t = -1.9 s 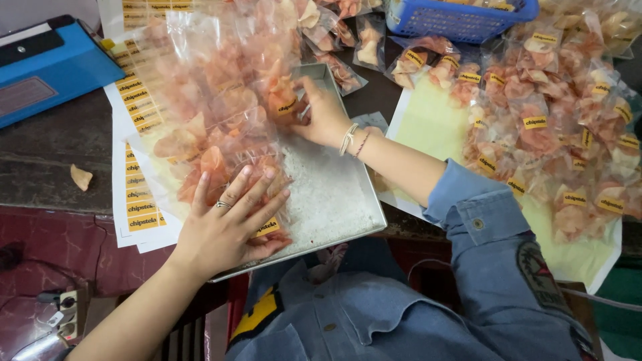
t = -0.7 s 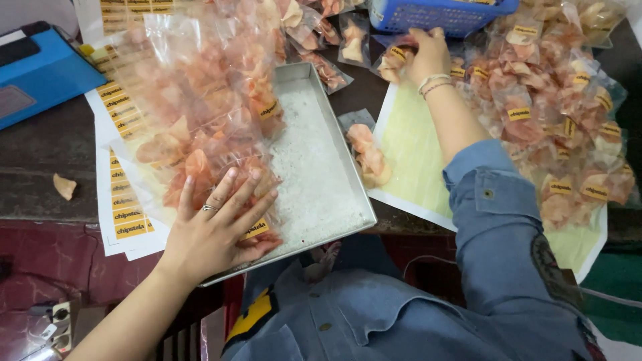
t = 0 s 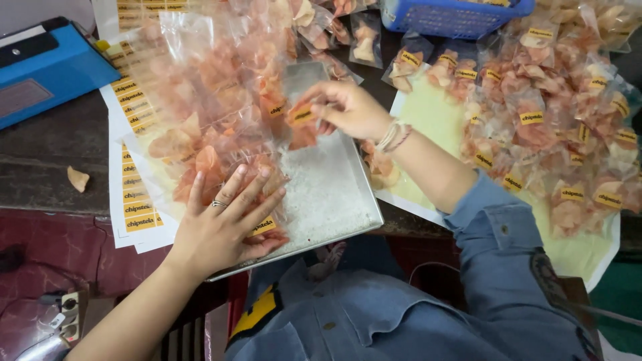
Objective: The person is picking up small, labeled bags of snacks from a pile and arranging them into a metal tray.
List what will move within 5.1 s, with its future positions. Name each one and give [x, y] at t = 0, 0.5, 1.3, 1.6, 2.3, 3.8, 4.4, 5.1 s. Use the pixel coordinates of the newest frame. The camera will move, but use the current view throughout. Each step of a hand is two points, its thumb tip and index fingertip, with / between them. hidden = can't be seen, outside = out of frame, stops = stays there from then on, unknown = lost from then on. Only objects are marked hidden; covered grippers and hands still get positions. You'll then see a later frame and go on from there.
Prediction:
small labeled bag of chips: [302, 122] [290, 126] [289, 124] [288, 125] [289, 126] [285, 130] stops
small labeled bag of chips: [405, 65] [405, 65] [405, 65] [405, 65] [405, 65] [405, 65] [401, 68] [307, 137]
right hand: [310, 112]/[296, 106] [288, 147]/[294, 111] [282, 153]/[300, 84] [277, 152]/[308, 72] [292, 137]/[314, 65] [368, 87]/[383, 57] [393, 77]/[418, 77] [311, 161]/[308, 117]

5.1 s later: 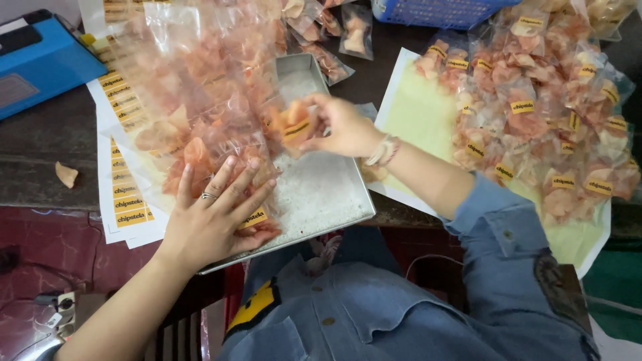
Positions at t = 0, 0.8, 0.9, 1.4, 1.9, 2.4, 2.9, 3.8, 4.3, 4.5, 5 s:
small labeled bag of chips: [295, 126] [281, 120] [276, 120] [276, 118] [277, 117] [277, 117] [277, 117] [277, 117] [277, 117] [277, 117] hidden
small labeled bag of chips: [431, 60] [431, 60] [431, 60] [431, 60] [431, 60] [432, 59] [417, 66] [280, 144] stops
right hand: [301, 152]/[297, 108] [278, 146]/[281, 109] [273, 147]/[282, 113] [287, 152]/[289, 108] [308, 138]/[308, 99] [428, 55]/[452, 57] [407, 75]/[411, 71] [294, 162]/[300, 139] [290, 158]/[302, 122] [282, 174]/[293, 125] [281, 173]/[282, 128]

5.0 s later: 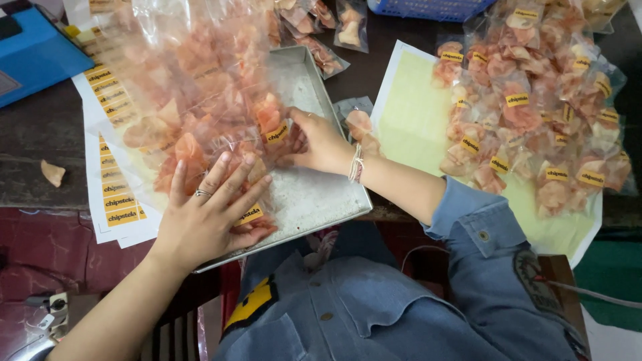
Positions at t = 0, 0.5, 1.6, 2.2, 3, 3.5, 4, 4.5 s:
small labeled bag of chips: [461, 104] [461, 104] hidden [447, 97] [400, 94] [299, 140] [274, 148] [269, 148]
small labeled bag of chips: [449, 64] [449, 64] [454, 59] [441, 52] stops
left hand: [277, 228]/[271, 173] [276, 228]/[270, 175] [271, 232]/[271, 179] [272, 230]/[272, 179] [275, 233]/[271, 178] [277, 230]/[271, 175] [271, 225]/[282, 186] [269, 221]/[284, 187]
right hand: [276, 167]/[276, 120] [274, 157]/[264, 81] [463, 84]/[456, 92] [432, 106]/[451, 100] [410, 104]/[420, 95] [298, 159]/[291, 129] [282, 163]/[283, 142] [293, 157]/[294, 129]

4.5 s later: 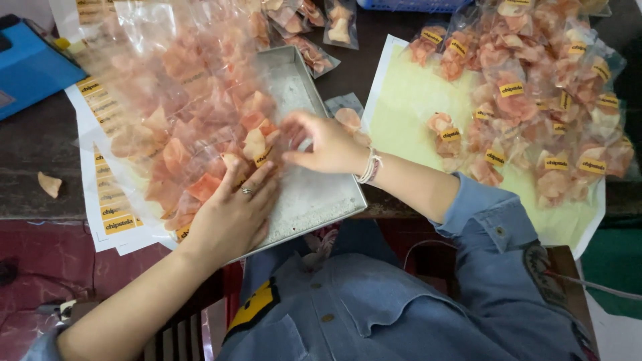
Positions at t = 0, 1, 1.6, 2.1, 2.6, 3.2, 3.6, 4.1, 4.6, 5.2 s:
small labeled bag of chips: [426, 44] [426, 44] [426, 44] [411, 48] [400, 51] [349, 60] [289, 152] [270, 157] stops
left hand: [263, 221]/[277, 187] [268, 228]/[272, 178] [264, 223]/[280, 182] [265, 224]/[276, 183] [266, 223]/[276, 184] [263, 223]/[274, 185] [264, 222]/[273, 181] [261, 224]/[294, 190] [265, 219]/[289, 184] [265, 219]/[291, 183]
right hand: [284, 157]/[284, 128] [276, 176]/[276, 91] [281, 167]/[279, 99] [385, 34]/[405, 3] [398, 56]/[398, 73] [344, 82]/[345, 50] [300, 169]/[300, 148] [279, 177]/[283, 156] [288, 176]/[274, 124] [277, 179]/[276, 89]

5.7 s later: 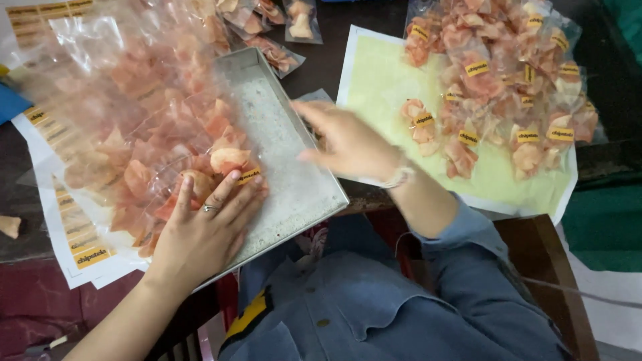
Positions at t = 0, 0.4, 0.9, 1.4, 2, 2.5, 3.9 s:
small labeled bag of chips: [420, 122] [414, 118] [389, 111] [266, 193] [259, 181] [236, 189] [237, 189]
left hand: [244, 231]/[266, 191] [246, 231]/[264, 193] [245, 229]/[263, 190] [245, 226]/[262, 194] [265, 235]/[278, 195] [241, 219]/[270, 202] [243, 231]/[271, 213]
right hand: [299, 157]/[290, 101] [411, 123]/[430, 121] [376, 127]/[396, 100] [265, 217]/[274, 178] [257, 232]/[249, 173] [264, 180]/[246, 112] [471, 77]/[506, 65]

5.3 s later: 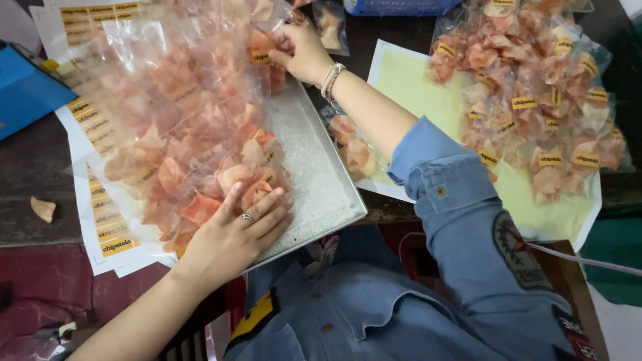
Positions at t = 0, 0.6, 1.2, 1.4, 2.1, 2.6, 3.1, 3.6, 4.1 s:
small labeled bag of chips: [442, 57] [442, 57] [442, 57] [442, 57] [428, 57] [376, 93] [278, 230] [262, 235] hidden
left hand: [265, 227]/[288, 214] [265, 229]/[290, 214] [264, 227]/[291, 214] [261, 228]/[290, 213] [261, 225]/[288, 214] [261, 226]/[289, 205] [269, 230]/[261, 191] [278, 254]/[268, 203] [288, 247]/[287, 197]
right hand: [269, 54]/[273, 48] [254, 68]/[270, 27] [267, 85]/[285, 35] [351, 56]/[351, 39] [429, 60]/[435, 48] [376, 103]/[376, 87] [287, 234]/[290, 212] [276, 238]/[264, 220] [271, 240]/[272, 241]

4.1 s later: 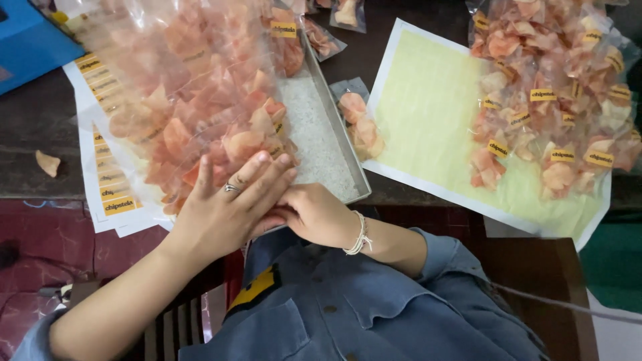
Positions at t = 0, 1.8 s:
left hand: [290, 219]/[294, 168] [274, 209]/[300, 187]
right hand: [274, 211]/[275, 213] [535, 7]/[540, 9]

